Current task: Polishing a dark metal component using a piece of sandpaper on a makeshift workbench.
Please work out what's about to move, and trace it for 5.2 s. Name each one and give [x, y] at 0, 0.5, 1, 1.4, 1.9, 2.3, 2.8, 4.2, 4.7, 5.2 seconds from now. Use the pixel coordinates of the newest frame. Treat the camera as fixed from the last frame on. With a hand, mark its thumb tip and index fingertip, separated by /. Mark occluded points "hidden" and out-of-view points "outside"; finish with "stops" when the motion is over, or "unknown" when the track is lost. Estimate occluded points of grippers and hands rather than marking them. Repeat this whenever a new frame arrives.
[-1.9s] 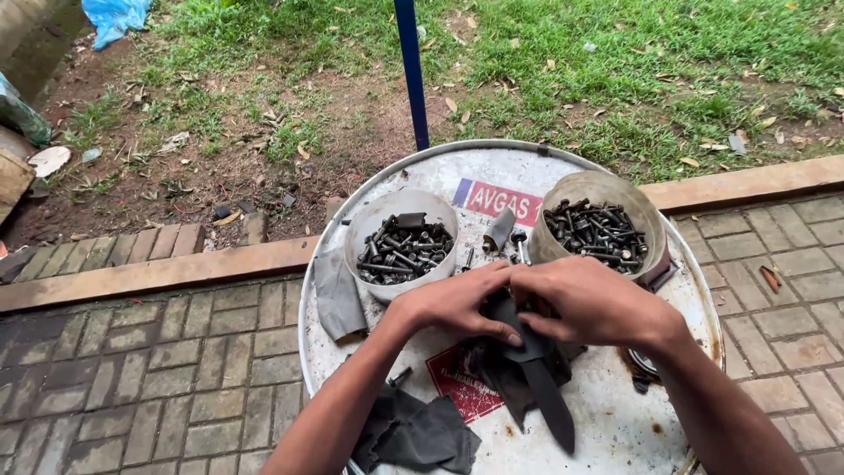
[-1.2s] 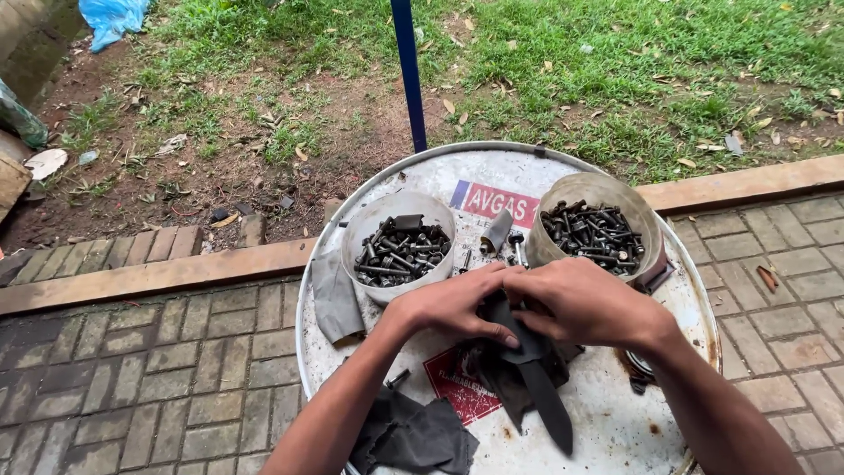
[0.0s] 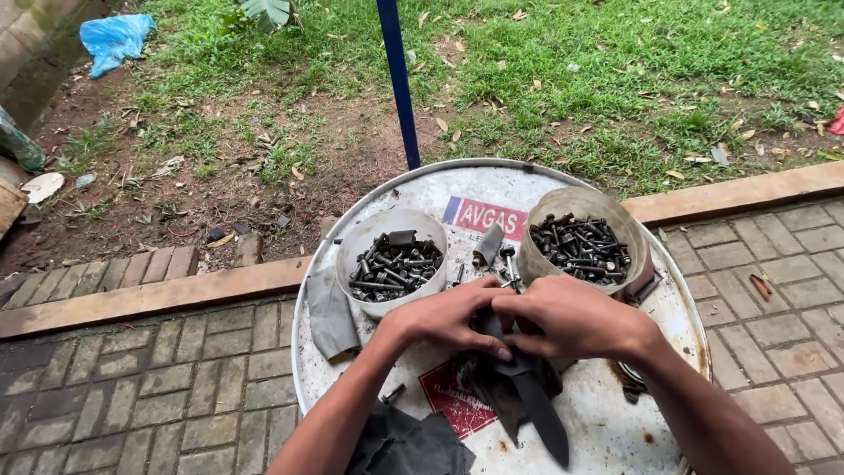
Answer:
dark grey sandpaper sheet: [509, 348] [510, 347] [510, 347] [506, 343] [499, 331] [497, 329] [497, 324] [510, 355] stops
left hand: [512, 359]/[513, 317] [511, 358]/[508, 320] [509, 356]/[511, 319] [509, 353]/[514, 315] [510, 353]/[524, 310] [509, 353]/[527, 308] [507, 350]/[524, 306] [509, 358]/[528, 322] [500, 354]/[508, 319] [502, 357]/[501, 319]
right hand: [509, 340]/[511, 323] [510, 336]/[506, 317] [510, 330]/[507, 315] [522, 352]/[515, 342] [527, 366]/[527, 356] [526, 360]/[529, 350] [526, 363]/[526, 358] [495, 330]/[496, 319] [497, 337]/[496, 323] [503, 343]/[501, 328]

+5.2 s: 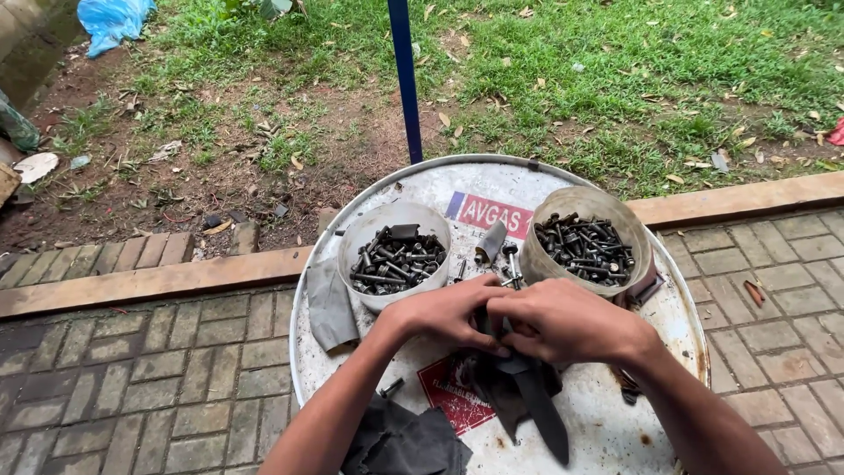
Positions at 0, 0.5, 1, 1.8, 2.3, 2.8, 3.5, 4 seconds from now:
right hand: [506, 342]/[505, 326] [508, 335]/[505, 322] [515, 343]/[507, 332] [516, 343]/[507, 333] [509, 330]/[501, 325] [505, 322]/[503, 312] [493, 327]/[491, 314] [500, 315]/[498, 307]

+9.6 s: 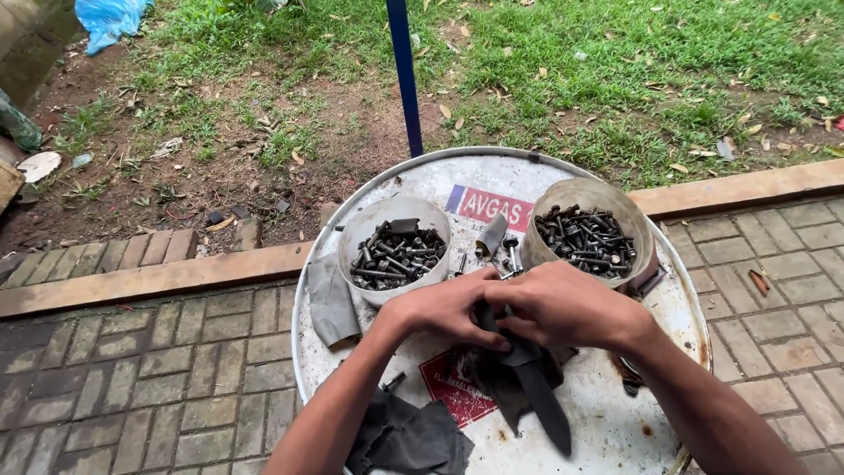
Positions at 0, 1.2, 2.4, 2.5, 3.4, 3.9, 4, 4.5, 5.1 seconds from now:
right hand: [500, 323]/[495, 310] [504, 339]/[504, 329] [502, 317]/[499, 311] [499, 322]/[496, 315] [490, 327]/[491, 314] [491, 320]/[493, 307] [492, 328]/[494, 314] [495, 319]/[497, 304] [490, 319]/[494, 306]

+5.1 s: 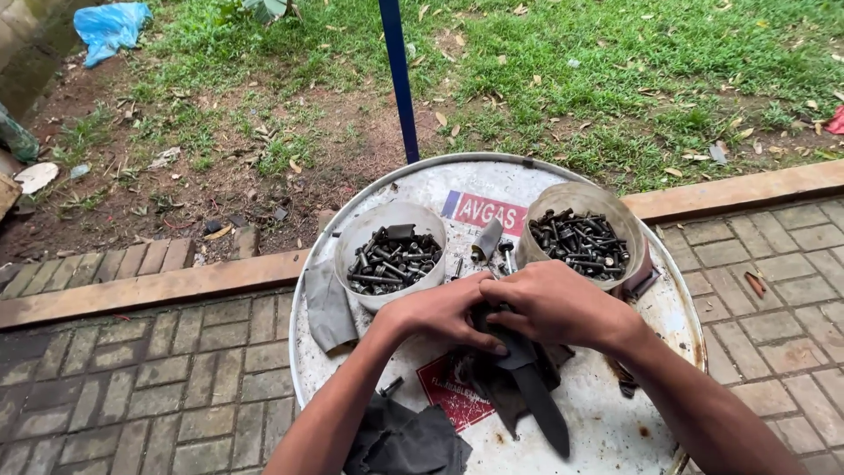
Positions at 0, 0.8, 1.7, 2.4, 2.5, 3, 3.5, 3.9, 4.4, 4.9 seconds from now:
dark grey sandpaper sheet: [512, 344] [513, 342] [511, 343] [500, 332] [498, 333] [511, 325] [491, 289] [490, 294] [518, 325] [491, 346]
small dark metal bolt: hidden hidden hidden [508, 331] [509, 328] [499, 277] [506, 278] [501, 266] [538, 306] [508, 348]
left hand: [500, 356]/[497, 316] [498, 352]/[493, 315] [500, 358]/[502, 314] [501, 349]/[512, 306] [502, 350]/[512, 306] [510, 333]/[509, 298] [504, 289]/[501, 278] [504, 282]/[515, 268] [522, 339]/[531, 295] [479, 332]/[469, 310]
right hand: [488, 319]/[492, 305] [496, 317]/[498, 303] [496, 317]/[499, 308] [515, 352]/[511, 334] [518, 348]/[512, 332] [502, 281]/[498, 279] [507, 277]/[506, 271] [504, 265]/[506, 256] [547, 319]/[554, 310] [515, 363]/[518, 352]

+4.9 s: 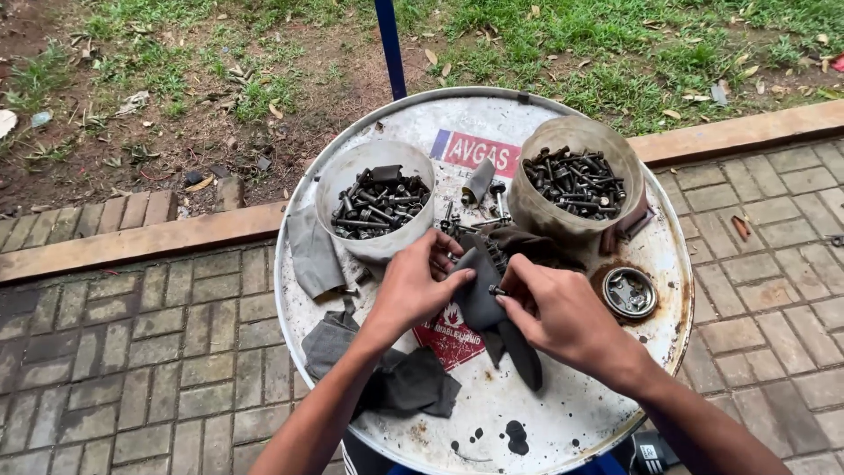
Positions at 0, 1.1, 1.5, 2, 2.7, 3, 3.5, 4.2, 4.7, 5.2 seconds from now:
dark grey sandpaper sheet: [480, 290] [491, 280] [487, 279] [487, 271] stops
small dark metal bolt: [497, 292] [514, 255] [510, 250] hidden hidden hidden [515, 260] hidden hidden [514, 265]
left hand: [468, 276]/[458, 254] [496, 258]/[505, 217] [505, 252]/[521, 212] [504, 242]/[521, 206] [509, 247]/[523, 210] [508, 247]/[522, 211] [507, 246]/[519, 212] stops
right hand: [503, 306]/[507, 295] [519, 265]/[518, 247] [508, 265]/[515, 254] [518, 271]/[517, 258] [518, 285]/[508, 271] [517, 276]/[514, 260] [519, 271]/[517, 262] [520, 293]/[511, 277] [519, 297]/[508, 283] [515, 279]/[511, 263]

